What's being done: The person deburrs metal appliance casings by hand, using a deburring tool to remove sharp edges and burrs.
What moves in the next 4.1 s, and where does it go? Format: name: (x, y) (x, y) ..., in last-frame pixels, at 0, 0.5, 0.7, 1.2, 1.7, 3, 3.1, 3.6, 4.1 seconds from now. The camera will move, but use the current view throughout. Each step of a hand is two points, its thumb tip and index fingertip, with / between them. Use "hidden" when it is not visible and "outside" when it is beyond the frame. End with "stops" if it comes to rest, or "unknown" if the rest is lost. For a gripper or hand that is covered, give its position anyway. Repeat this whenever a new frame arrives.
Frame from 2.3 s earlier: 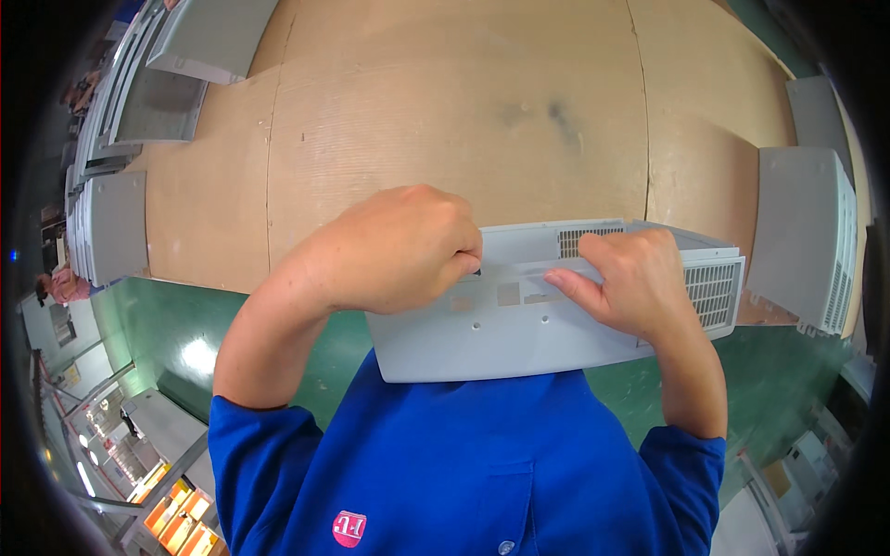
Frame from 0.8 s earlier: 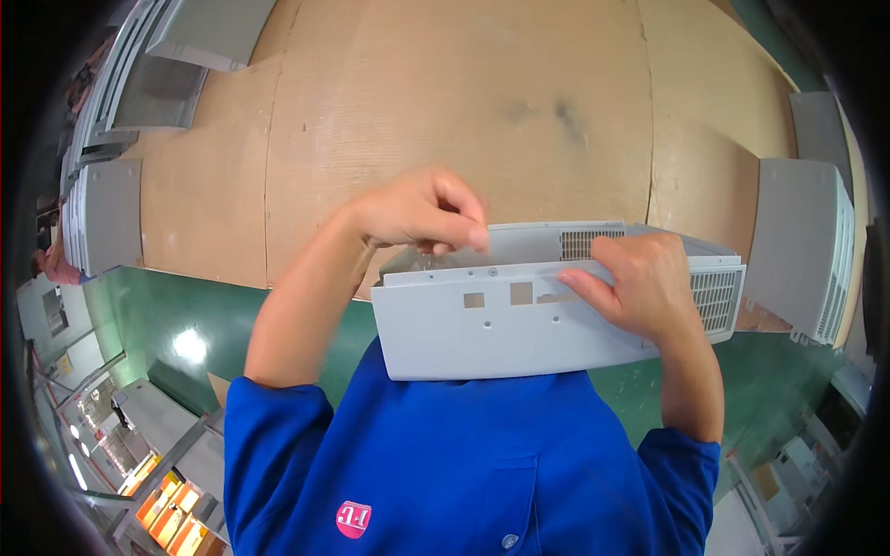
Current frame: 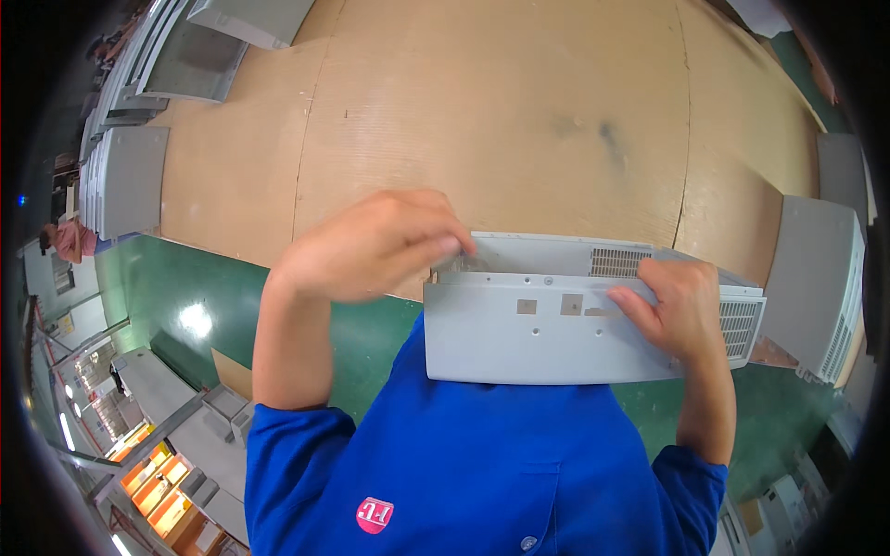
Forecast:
grey metal casing with vents: (577, 313) (578, 315) (577, 315) (577, 315) (579, 312) (566, 304) (568, 304) (569, 298) (569, 296)
yellow-handled deburring blade: hidden (484, 279) (483, 282) (468, 253) hidden (387, 215) (396, 221) (462, 274) (473, 272)
left hand: (445, 239)/(456, 242) (468, 268)/(467, 268) (469, 271)/(464, 273) (482, 281)/(472, 280) (462, 275)/(463, 265) (398, 224)/(388, 217) (409, 230)/(401, 223) (472, 277)/(471, 273) (478, 273)/(477, 271)
right hand: (613, 292)/(661, 298) (610, 294)/(658, 298) (609, 295)/(659, 301) (610, 295)/(661, 300) (611, 293)/(661, 300) (647, 284)/(673, 282) (653, 283)/(677, 282) (669, 268)/(690, 279) (669, 267)/(690, 279)

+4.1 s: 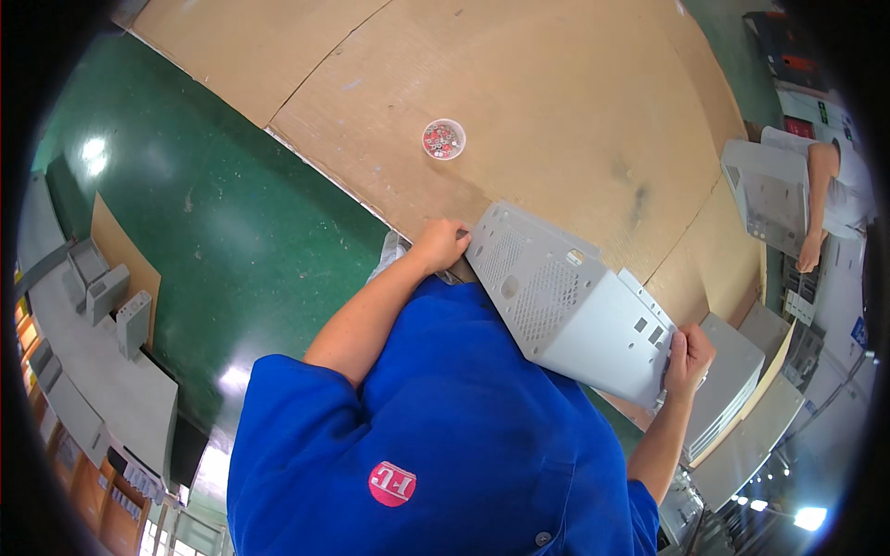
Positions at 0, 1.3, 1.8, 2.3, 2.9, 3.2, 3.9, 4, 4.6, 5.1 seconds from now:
grey metal casing with vents: (573, 309) (571, 311) (570, 314) (571, 312) (595, 315) (622, 254) (578, 259) (578, 259) (622, 270) (602, 295)
yellow-handled deburring blade: (462, 234) (460, 245) (461, 244) (461, 245) (437, 132) (432, 131) (419, 129) (421, 135) (420, 181) (558, 330)
left hand: (469, 238)/(464, 235) (462, 252)/(465, 243) (462, 249)/(465, 242) (462, 250)/(461, 244) (433, 138)/(430, 136) (436, 138)/(434, 134) (427, 141)/(422, 133) (428, 147)/(420, 139) (440, 132)/(448, 128) (567, 337)/(554, 341)
right hand: (676, 330)/(677, 343) (674, 333)/(677, 345) (672, 335)/(676, 346) (673, 334)/(676, 345) (660, 403)/(677, 391) (613, 347)/(626, 350) (631, 250)/(613, 246) (659, 225)/(628, 226) (687, 288)/(677, 269) (639, 377)/(640, 341)

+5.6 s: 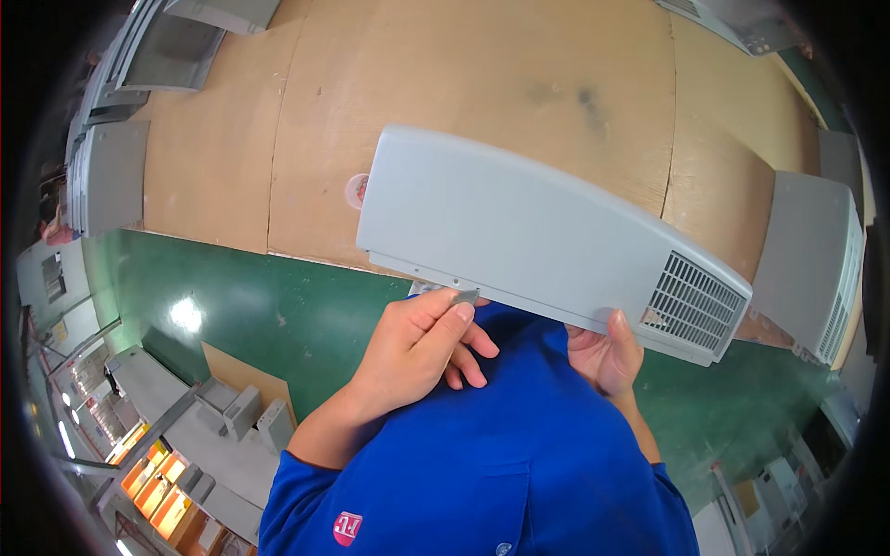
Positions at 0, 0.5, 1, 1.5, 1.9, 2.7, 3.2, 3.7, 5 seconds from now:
grey metal casing with vents: (545, 239) (543, 238) (546, 233) (551, 235) (547, 233) (555, 227) (551, 232) (552, 234) (567, 200)
yellow-handled deburring blade: (463, 302) (464, 306) (463, 317) (463, 328) (462, 337) (323, 189) (394, 345) (420, 330) hidden
left hand: (464, 305)/(487, 308) (463, 300)/(496, 304) (469, 278)/(483, 322) (391, 291)/(396, 301) (461, 301)/(471, 288) (345, 193)/(337, 197) (389, 294)/(415, 289) (416, 276)/(443, 283) (355, 208)/(371, 233)
right hand: (620, 315)/(611, 266) (615, 314)/(613, 263) (616, 311)/(620, 261) (614, 314)/(620, 262) (613, 311)/(618, 262) (622, 309)/(626, 259) (617, 311)/(629, 259) (617, 310)/(621, 263) (638, 276)/(635, 229)

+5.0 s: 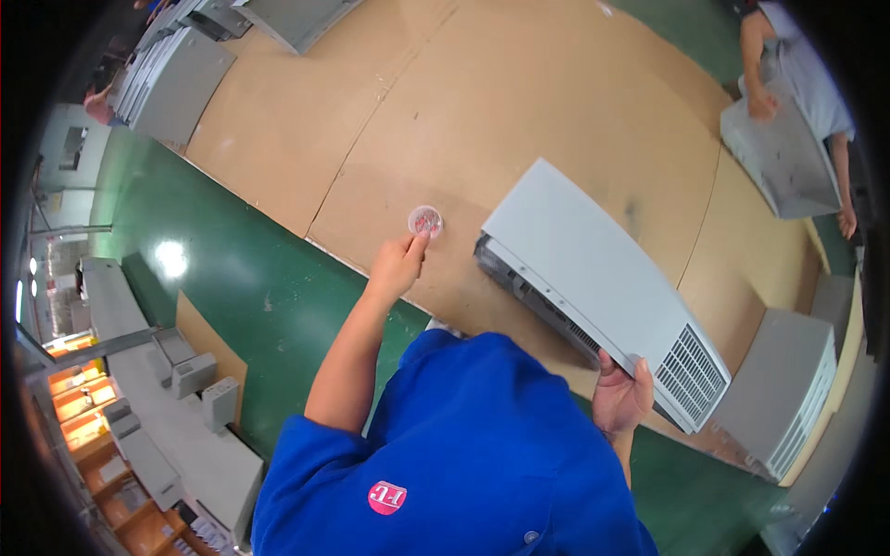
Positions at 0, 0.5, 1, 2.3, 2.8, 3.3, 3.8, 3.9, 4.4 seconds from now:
grey metal casing with vents: (598, 289) (553, 64) outside outside stops
grey metal casing with vents: (776, 389) (776, 389) (776, 389) (776, 389) (776, 389) (784, 375) (778, 375) (774, 372) (626, 389)
left hand: (422, 233)/(424, 260) (439, 229)/(441, 229) (442, 236)/(446, 234) (432, 246)/(433, 234) (486, 277)/(484, 266) (500, 294)/(491, 285) (479, 277)/(472, 267) (475, 267)/(467, 258) (570, 318)/(569, 318)
right hand: (641, 361)/(646, 325) (635, 50)/(612, 29) outside (672, 273)/(670, 272) (795, 425)/(795, 425) (807, 368)/(808, 383) (804, 368)/(793, 380) (800, 373)/(787, 386) (661, 388)/(685, 397)

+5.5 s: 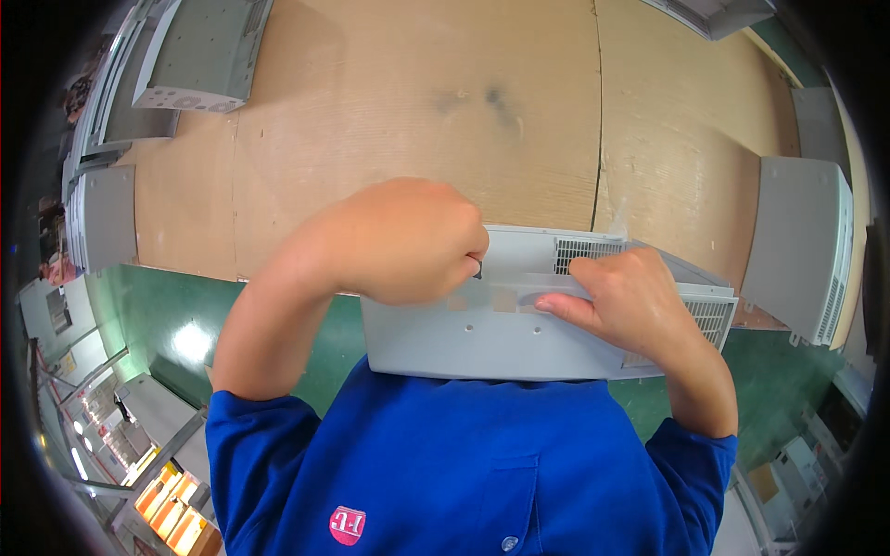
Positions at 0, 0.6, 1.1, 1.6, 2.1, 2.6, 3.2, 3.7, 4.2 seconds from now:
yellow-handled deburring blade: (477, 270) (472, 257) (408, 246) (370, 241) (347, 237) (415, 275) (423, 270) (424, 274) hidden
left hand: (453, 262)/(446, 263) (466, 279)/(456, 274) (471, 274)/(462, 271) (382, 232)/(368, 238) (355, 242)/(343, 238) (402, 269)/(406, 266) (409, 262)/(404, 262) (415, 270)/(409, 272) (425, 267)/(420, 268)
right hand: (545, 307)/(600, 297) (546, 308)/(599, 295) (546, 309)/(601, 298) (550, 305)/(601, 292) (509, 287)/(507, 270) (505, 239)/(511, 237) (500, 227)/(503, 227) (497, 219)/(502, 217) (497, 220)/(502, 218)

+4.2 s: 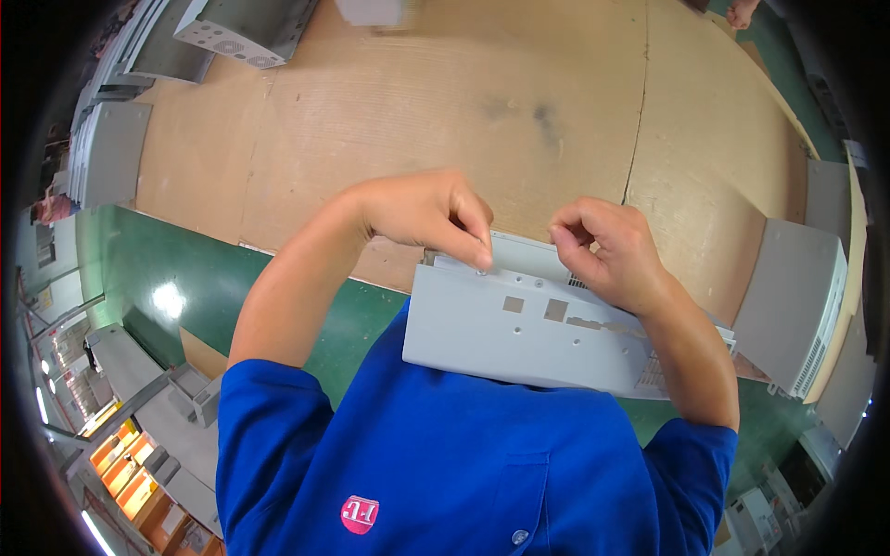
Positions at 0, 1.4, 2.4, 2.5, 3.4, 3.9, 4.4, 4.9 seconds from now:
grey metal casing with vents: (553, 322) (548, 337) (484, 318) (492, 311) (535, 315) (552, 323) (561, 274) (581, 216)
yellow-handled deburring blade: hidden hidden (392, 209) (398, 213) (446, 267) (454, 269) (392, 204) (387, 206)
left hand: (482, 264)/(472, 264) (494, 272)/(470, 262) (395, 215)/(389, 215) (396, 218)/(390, 217) (456, 271)/(458, 269) (465, 271)/(466, 270) (397, 209)/(393, 205) (393, 213)/(387, 211)
right hand: (556, 233)/(562, 232) (589, 228)/(588, 211) (488, 219)/(506, 216) (524, 243)/(540, 242) (613, 332)/(665, 342) (639, 359)/(683, 360) (607, 373)/(656, 356) (554, 318)/(570, 317)

